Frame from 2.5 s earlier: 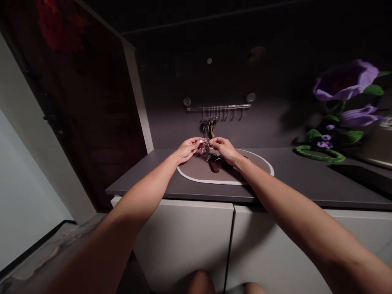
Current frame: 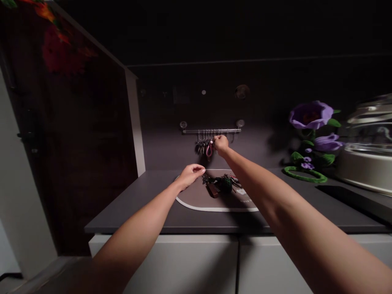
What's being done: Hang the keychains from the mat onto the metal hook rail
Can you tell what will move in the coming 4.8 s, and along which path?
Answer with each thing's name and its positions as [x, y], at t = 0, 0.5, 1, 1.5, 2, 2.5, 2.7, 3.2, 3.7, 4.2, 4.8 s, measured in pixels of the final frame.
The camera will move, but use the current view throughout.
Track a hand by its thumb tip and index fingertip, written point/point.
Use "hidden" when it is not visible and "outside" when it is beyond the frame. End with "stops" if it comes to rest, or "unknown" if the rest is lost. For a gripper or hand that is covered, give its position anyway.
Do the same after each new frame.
small silver key set: [205, 179] [205, 179] [205, 179] [205, 179] [205, 179] [205, 179] [205, 179] [204, 177] [208, 170] [209, 172] [214, 166]
left hand: [206, 170]/[206, 169] [206, 171]/[205, 169] [203, 171]/[202, 169] [200, 172]/[201, 169] [204, 170]/[206, 170] [203, 175]/[205, 177] [203, 175]/[204, 177] [206, 167]/[205, 169] [204, 162]/[205, 163] [208, 164]/[207, 164] [208, 165]/[209, 165]
right hand: [214, 137]/[212, 139] [215, 141]/[213, 142] [214, 144]/[213, 144] [214, 151]/[214, 149] [215, 168]/[213, 165] [213, 172]/[209, 172] [213, 172]/[209, 172] [212, 172]/[209, 172] [211, 167]/[208, 165] [210, 166]/[208, 167] [216, 160]/[216, 162]

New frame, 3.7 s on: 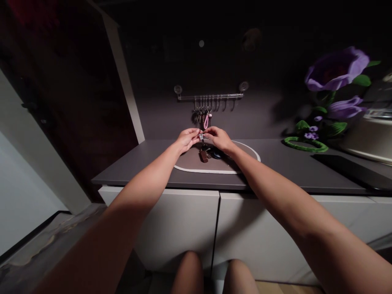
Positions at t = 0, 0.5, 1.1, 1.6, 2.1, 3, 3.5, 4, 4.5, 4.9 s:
small silver key set: [202, 137] [203, 139] [208, 134] [214, 113] [214, 114] [212, 115] stops
left hand: [199, 130]/[200, 131] [202, 131]/[202, 132] [203, 133]/[204, 133] [203, 135]/[204, 137] [202, 135]/[203, 137] [203, 135]/[204, 137] [205, 138]/[205, 138] [207, 139]/[206, 140] [205, 143]/[207, 141] [206, 145]/[208, 145]
right hand: [205, 134]/[203, 133] [204, 134]/[203, 135] [211, 128]/[211, 129] [219, 107]/[219, 108] unknown

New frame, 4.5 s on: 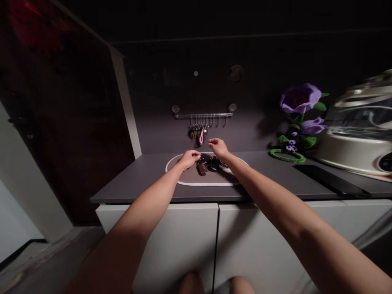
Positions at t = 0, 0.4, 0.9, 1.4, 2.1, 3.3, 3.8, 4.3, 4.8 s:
brown leather keychain: [201, 168] [201, 168] [201, 168] [202, 168] [200, 166] [201, 165] [202, 162] [204, 148] [209, 139]
left hand: [201, 157]/[202, 155] [202, 158]/[204, 158] [202, 158]/[202, 159] [200, 155]/[200, 155] [196, 146]/[195, 146] [200, 146]/[199, 145] [202, 144]/[203, 147] [198, 143]/[200, 149] [198, 146]/[201, 151]
right hand: [209, 144]/[207, 142] [208, 154]/[205, 153] [207, 155]/[203, 154] [206, 155]/[203, 154] [202, 151]/[201, 151] [202, 148]/[202, 149] [205, 141]/[206, 144] [209, 126]/[211, 130] [214, 122]/[216, 124]

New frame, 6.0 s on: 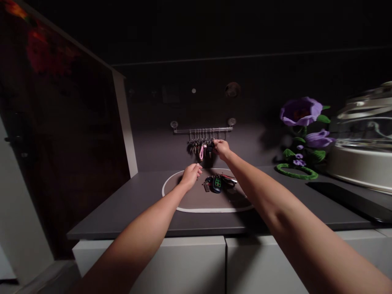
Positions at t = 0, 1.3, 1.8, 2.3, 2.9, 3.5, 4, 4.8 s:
metal key bunch: [206, 186] [206, 186] [206, 186] [202, 184] [201, 181] [198, 175] [195, 172] [198, 175]
left hand: [198, 164]/[202, 169] [207, 180]/[206, 177] [207, 189]/[204, 178] [198, 187]/[197, 184] [194, 180]/[197, 180] [194, 169]/[196, 171] [190, 162]/[190, 162] [194, 159]/[195, 161]
right hand: [214, 142]/[213, 142] [216, 160]/[216, 156] [218, 170]/[215, 165] [219, 169]/[216, 166] [218, 167]/[215, 166] [216, 167]/[213, 167] [215, 169]/[211, 168] [203, 173]/[201, 170]

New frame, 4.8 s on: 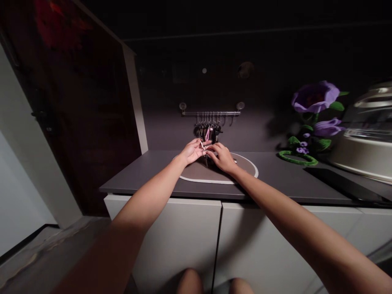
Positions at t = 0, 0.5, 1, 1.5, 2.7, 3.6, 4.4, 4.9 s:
metal key bunch: [204, 152] [205, 153] [210, 151] [218, 148] [221, 130] [222, 133] stops
left hand: [201, 140]/[201, 141] [204, 141]/[203, 142] [202, 140]/[201, 142] [213, 149]/[212, 150] [211, 149]/[212, 152] [211, 152]/[213, 152] [221, 158]/[215, 156] [223, 164]/[217, 159]
right hand: [208, 152]/[207, 150] [206, 153]/[206, 151] [213, 146]/[212, 148] [222, 139]/[220, 142] [224, 120]/[222, 122] unknown

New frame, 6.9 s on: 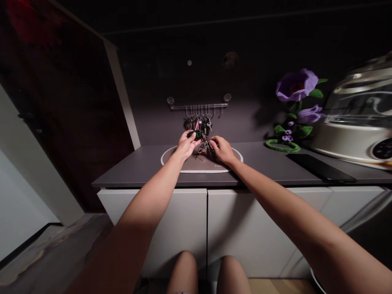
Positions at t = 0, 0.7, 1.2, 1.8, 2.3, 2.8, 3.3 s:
black and green fob keychain: [200, 140] [202, 140] [204, 140] [213, 142] [216, 136] [218, 124] [217, 125]
left hand: [196, 133]/[192, 131] [196, 131]/[194, 129] [198, 133]/[194, 131] [211, 144]/[207, 141] [204, 138]/[205, 141] stops
right hand: [211, 141]/[209, 141] [209, 139]/[208, 141] [214, 134]/[213, 137] [219, 131]/[218, 133] [221, 123]/[220, 127] [221, 112]/[220, 115] [220, 113]/[218, 115]

